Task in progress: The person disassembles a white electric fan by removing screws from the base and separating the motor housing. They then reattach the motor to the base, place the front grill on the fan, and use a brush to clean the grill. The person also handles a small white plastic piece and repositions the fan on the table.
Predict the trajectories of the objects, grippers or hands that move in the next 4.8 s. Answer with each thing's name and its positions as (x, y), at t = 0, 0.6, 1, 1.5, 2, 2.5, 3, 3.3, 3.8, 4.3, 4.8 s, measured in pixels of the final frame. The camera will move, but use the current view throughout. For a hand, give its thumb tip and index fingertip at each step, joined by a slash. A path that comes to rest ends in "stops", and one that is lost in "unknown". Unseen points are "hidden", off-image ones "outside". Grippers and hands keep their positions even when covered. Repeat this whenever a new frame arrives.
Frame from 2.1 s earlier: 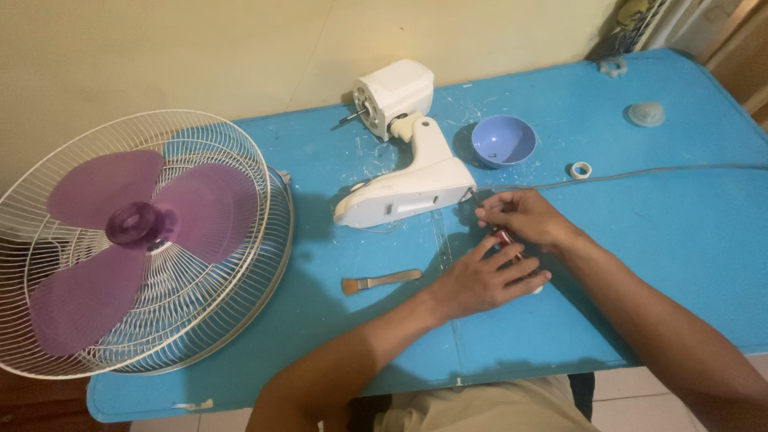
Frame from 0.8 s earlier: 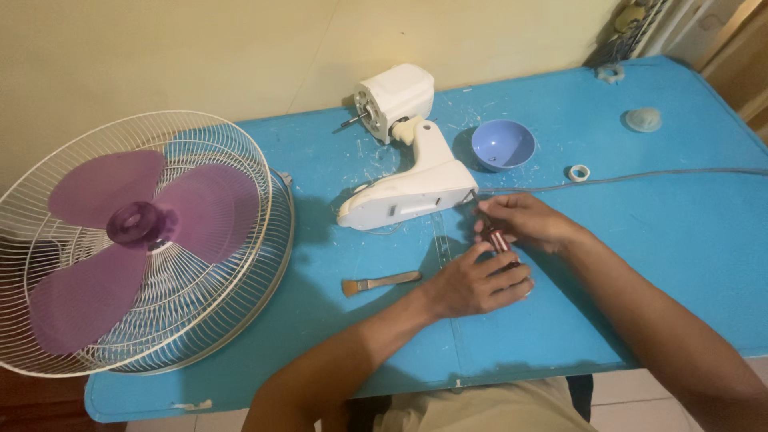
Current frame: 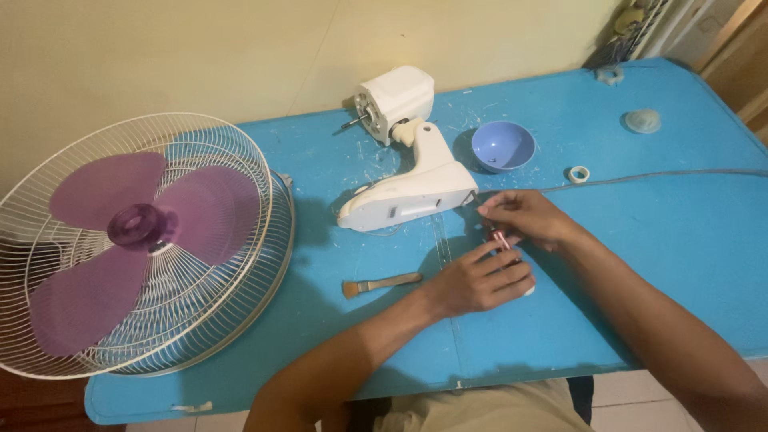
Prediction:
white fan base with motor housing: (421, 178) (421, 178) (421, 178) (421, 178) (421, 178) (431, 166) (422, 165) (405, 175) (398, 151) (384, 108) (388, 114)
small metal screw: hidden hidden hidden hidden hidden hidden hidden hidden (508, 132) (474, 116) (477, 110)
left hand: (520, 286)/(529, 279) (521, 282)/(525, 279) (519, 287)/(532, 281) (515, 292)/(529, 285) (519, 295)/(523, 278) (479, 230)/(478, 205) (439, 209)/(451, 198) (442, 198)/(448, 195) (444, 172)/(428, 154) (436, 105)/(420, 105) (437, 148)/(426, 112)
right hand: (486, 209)/(485, 212) (485, 205)/(480, 213) (485, 206)/(481, 215) (493, 213)/(500, 218) (494, 211)/(511, 217) (512, 146)/(509, 152) (502, 144)/(504, 144) (508, 122)/(504, 114) (514, 125)/(506, 116) (484, 119)/(478, 107) (492, 112)/(493, 100)

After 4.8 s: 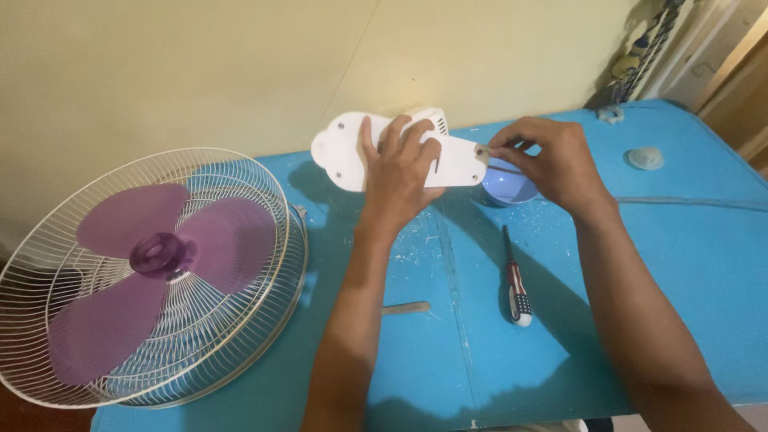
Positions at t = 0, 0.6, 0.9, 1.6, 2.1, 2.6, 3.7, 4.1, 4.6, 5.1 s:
left hand: (444, 185)/(435, 152) (457, 176)/(438, 145) (455, 171)/(437, 138) (456, 166)/(435, 135) (455, 166)/(435, 135) (456, 166)/(436, 136) stops

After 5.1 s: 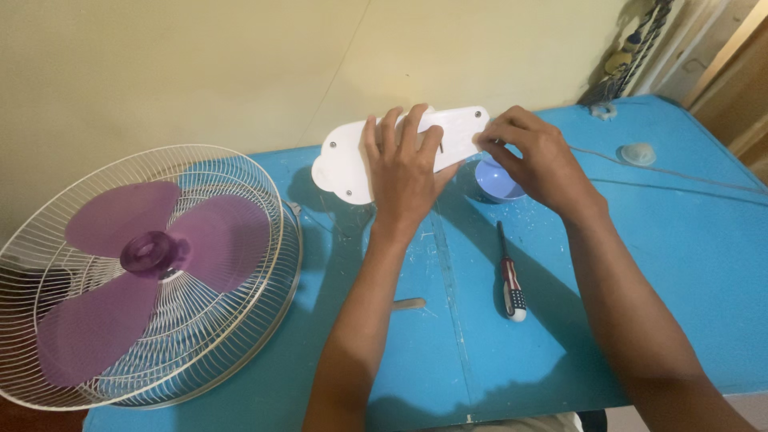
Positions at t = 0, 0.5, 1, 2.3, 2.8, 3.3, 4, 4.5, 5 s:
flag-patterned screwdriver: (510, 276) (510, 276) (512, 284) (552, 111) (555, 110) (545, 116) (541, 116) (542, 117) (535, 114)
left hand: (456, 164)/(435, 140) (459, 163)/(438, 138) (461, 165)/(465, 129) (454, 153)/(475, 138) stops
right hand: (485, 147)/(482, 137) (484, 146)/(499, 143) (523, 323)/(501, 317) (578, 98)/(602, 65) (582, 98)/(605, 58) (539, 111)/(603, 72) (549, 112)/(593, 82) (562, 105)/(603, 85) (564, 102)/(591, 80)

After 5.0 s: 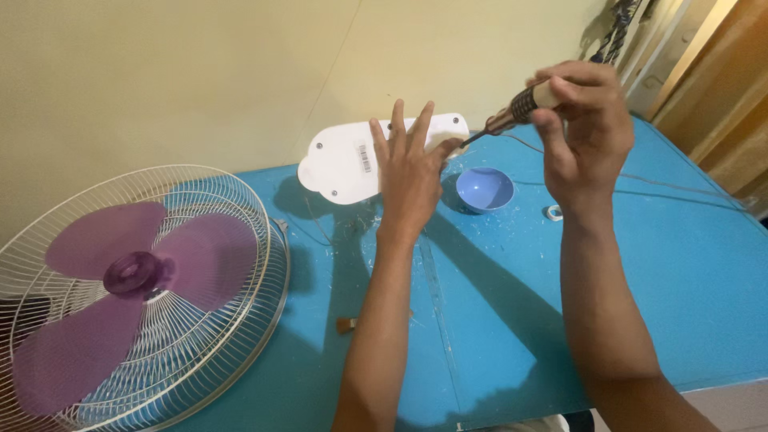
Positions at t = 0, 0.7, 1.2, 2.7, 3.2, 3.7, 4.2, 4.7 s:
right hand: (532, 108)/(554, 88) (522, 115)/(545, 90) (522, 101)/(545, 75) (534, 100)/(553, 71) (509, 123)/(551, 88) (523, 106)/(558, 82) (517, 117)/(547, 92) (513, 117)/(547, 87)

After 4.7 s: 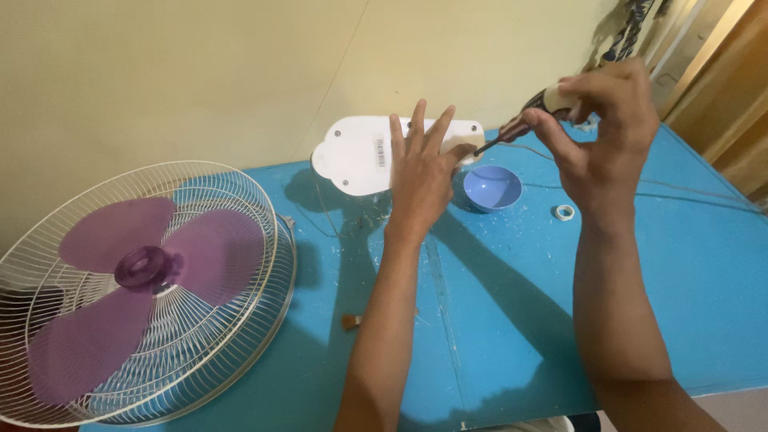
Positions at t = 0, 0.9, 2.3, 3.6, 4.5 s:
left hand: (450, 167)/(474, 150) (451, 170)/(470, 150) (455, 168)/(474, 151) (447, 169)/(458, 146) (449, 167)/(455, 139)
right hand: (524, 116)/(559, 85) (541, 128)/(551, 86) (506, 125)/(525, 79) (522, 155)/(522, 132) (516, 128)/(561, 114)

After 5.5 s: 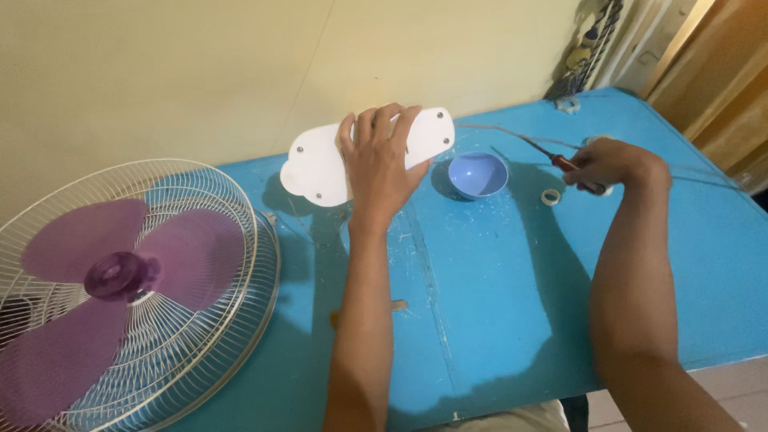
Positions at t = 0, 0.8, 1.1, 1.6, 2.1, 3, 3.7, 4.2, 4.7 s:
white fan base with motor housing: (366, 154) (401, 179) (412, 205) (416, 211) (403, 200) (407, 205) (403, 189) (421, 195) (436, 182)
flag-patterned screwdriver: (566, 166) (554, 172) (521, 189) stops
left hand: (428, 162)/(418, 111) (449, 187)/(445, 138) (444, 218)/(453, 185) (445, 243)/(456, 212) (433, 228)/(419, 213) (371, 166)/(302, 144) (396, 166)/(315, 150) (425, 171)/(386, 138) (448, 173)/(404, 117)
right hand: (573, 180)/(574, 176) (551, 190)/(558, 178) (523, 213)/(521, 196) (395, 183)/(410, 136) (402, 204)/(420, 153) (395, 188)/(407, 132) (389, 181)/(382, 139) (391, 177)/(389, 146) (403, 175)/(406, 140)

